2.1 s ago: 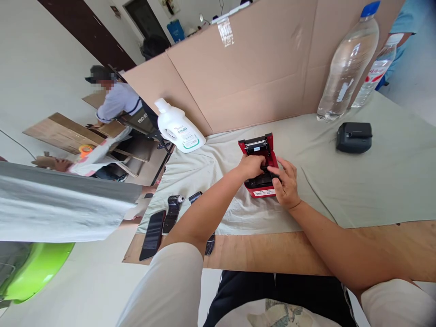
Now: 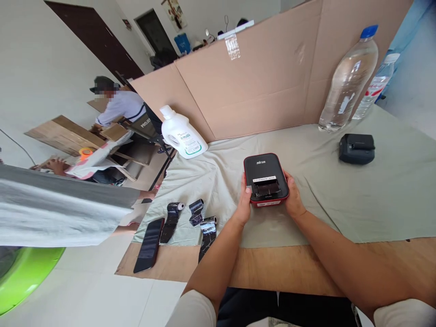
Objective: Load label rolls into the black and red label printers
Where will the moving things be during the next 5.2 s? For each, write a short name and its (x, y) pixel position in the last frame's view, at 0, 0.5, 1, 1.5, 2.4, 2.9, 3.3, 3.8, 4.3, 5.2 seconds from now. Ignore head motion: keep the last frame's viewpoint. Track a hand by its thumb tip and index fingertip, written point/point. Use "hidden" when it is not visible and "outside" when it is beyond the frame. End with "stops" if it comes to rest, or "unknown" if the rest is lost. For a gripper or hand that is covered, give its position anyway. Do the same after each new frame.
red label printer: (265, 179) (213, 157) (208, 157) (202, 157) stops
black label printer: (357, 148) (357, 148) (357, 148) (357, 148) (266, 185) (269, 191) stops
right hand: (290, 178)/(278, 168) (268, 189)/(265, 178) (263, 194)/(260, 188) (289, 166)/(288, 161) (258, 195)/(268, 176) (272, 191)/(271, 189) (273, 192)/(276, 175) (272, 192)/(276, 175) (275, 187)/(278, 182) (274, 185)/(278, 181)

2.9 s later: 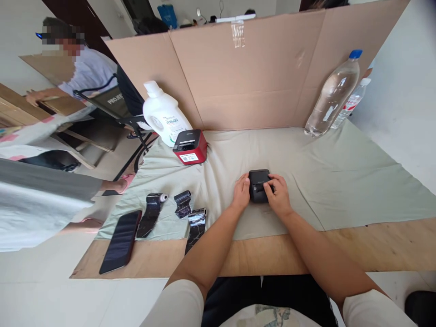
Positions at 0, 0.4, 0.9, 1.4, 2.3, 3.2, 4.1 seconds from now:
white label roll with dark end: hidden hidden hidden hidden hidden (264, 178) (202, 203)
left hand: (247, 177)/(251, 174) (249, 182)/(248, 172) (251, 183)/(250, 169) (249, 184)/(249, 174) (248, 182)/(248, 179) (259, 181)/(257, 179) (201, 201)/(206, 191)
right hand: (264, 184)/(263, 183) (264, 186)/(267, 171) (263, 186)/(266, 170) (267, 181)/(268, 177) (266, 179)/(268, 176) (270, 178)/(267, 174) (273, 179)/(265, 173)

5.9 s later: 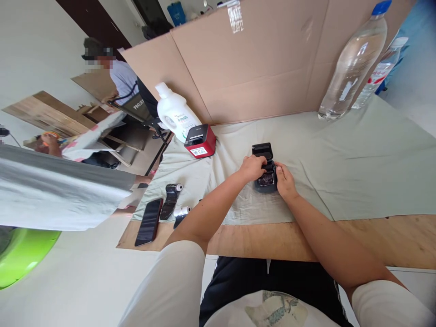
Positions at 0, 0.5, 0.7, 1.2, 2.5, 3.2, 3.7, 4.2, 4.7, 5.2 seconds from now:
red label printer: (200, 141) (200, 141) (200, 141) (200, 141) (200, 141) (199, 141) (224, 146) (264, 165) stops
black label printer: (264, 174) (265, 173) (265, 175) (264, 173) (332, 129) (335, 133) stops
black label roll: hidden hidden hidden hidden hidden hidden (222, 150) (263, 172) (262, 169) (260, 165)
left hand: (264, 170)/(267, 165) (260, 151)/(260, 147) (253, 151)/(255, 145) (260, 176)/(261, 167) (284, 207)/(282, 187) (182, 143)/(188, 145) (211, 151)/(216, 149) (249, 178)/(251, 167) (249, 170)/(247, 151) (251, 169)/(247, 151)
right hand: (278, 166)/(272, 163) (269, 172)/(269, 174) (268, 174)/(272, 168) (265, 177)/(266, 167) (320, 138)/(337, 125) (202, 153)/(210, 138) (229, 174)/(236, 146) (271, 196)/(281, 169) (264, 179)/(265, 177) (263, 180)/(265, 174)

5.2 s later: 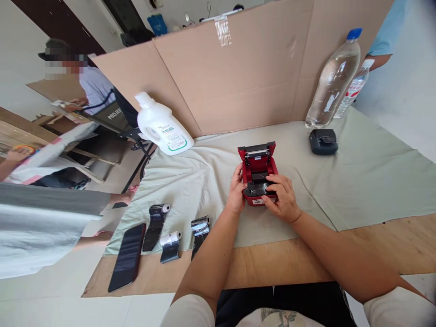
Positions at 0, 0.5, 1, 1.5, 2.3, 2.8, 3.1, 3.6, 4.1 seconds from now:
black label roll: (259, 180) (262, 180) (263, 177) (198, 203) (181, 209) stops
black label roll with white core: (155, 223) (155, 223) (155, 223) (156, 221) (157, 216) (261, 194) (261, 181) stops
left hand: (249, 184)/(243, 163) (258, 173)/(263, 169) (260, 178)/(263, 169) (198, 197)/(197, 189) (154, 211)/(156, 204) (258, 188)/(262, 176) (258, 179)/(261, 173) (258, 179)/(260, 177) (264, 167)/(268, 166)
right hand: (264, 195)/(266, 189) (269, 197)/(273, 174) (270, 194)/(271, 176) (270, 194)/(270, 177) (270, 194)/(270, 177) (266, 196)/(275, 173) (263, 198)/(274, 173) (268, 196)/(267, 184) (267, 195)/(267, 183)

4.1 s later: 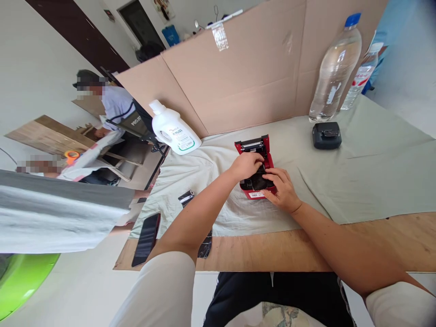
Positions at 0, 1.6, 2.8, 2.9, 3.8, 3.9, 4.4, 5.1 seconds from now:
red label printer: (256, 173) (258, 173) (198, 153) stops
black label printer: (327, 134) (327, 134) (327, 134) (327, 134) (268, 166) (259, 174) (259, 181) (260, 182)
left hand: (260, 162)/(265, 162) (235, 174)/(247, 172) unknown
right hand: (262, 188)/(261, 177) (279, 171)/(272, 166) (258, 196)/(254, 188) (255, 201)/(251, 191) (267, 176)/(273, 155) (256, 187)/(263, 164) (261, 176)/(269, 166) (261, 176)/(268, 165)

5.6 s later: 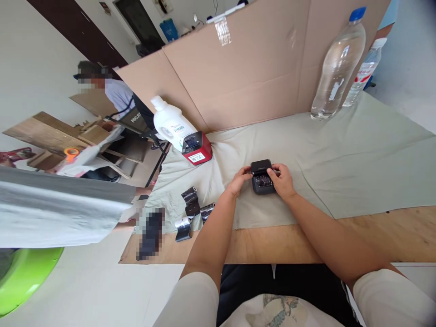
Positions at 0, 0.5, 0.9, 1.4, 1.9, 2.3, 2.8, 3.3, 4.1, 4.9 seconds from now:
black label printer: (263, 178) (265, 175) (265, 176) (261, 177) (254, 181) (257, 179) (255, 181) (255, 181) (258, 172) (258, 176)
short black patterned label roll: (263, 181) (263, 179) (265, 177) (260, 176) (253, 177) (259, 177) (197, 213) (193, 233) hidden (197, 226)
long black marbled label roll: (207, 213) (207, 213) (207, 213) (207, 213) (207, 213) (207, 213) (207, 213) (207, 213) (258, 186) (258, 184)
left hand: (251, 176)/(253, 168) (256, 166)/(258, 158) (265, 173)/(264, 173) (257, 173)/(260, 163) (254, 176)/(254, 167) (258, 175)/(260, 166) (206, 206)/(210, 195) (205, 212)/(207, 205) (259, 174)/(259, 169) (249, 163)/(249, 160)
right hand: (269, 169)/(269, 166) (272, 166)/(268, 157) (273, 166)/(269, 160) (271, 165)/(269, 161) (259, 184)/(257, 171) (256, 187)/(265, 175) (255, 186)/(266, 175) (255, 185)/(266, 174) (264, 184)/(265, 167) (263, 184)/(259, 176)

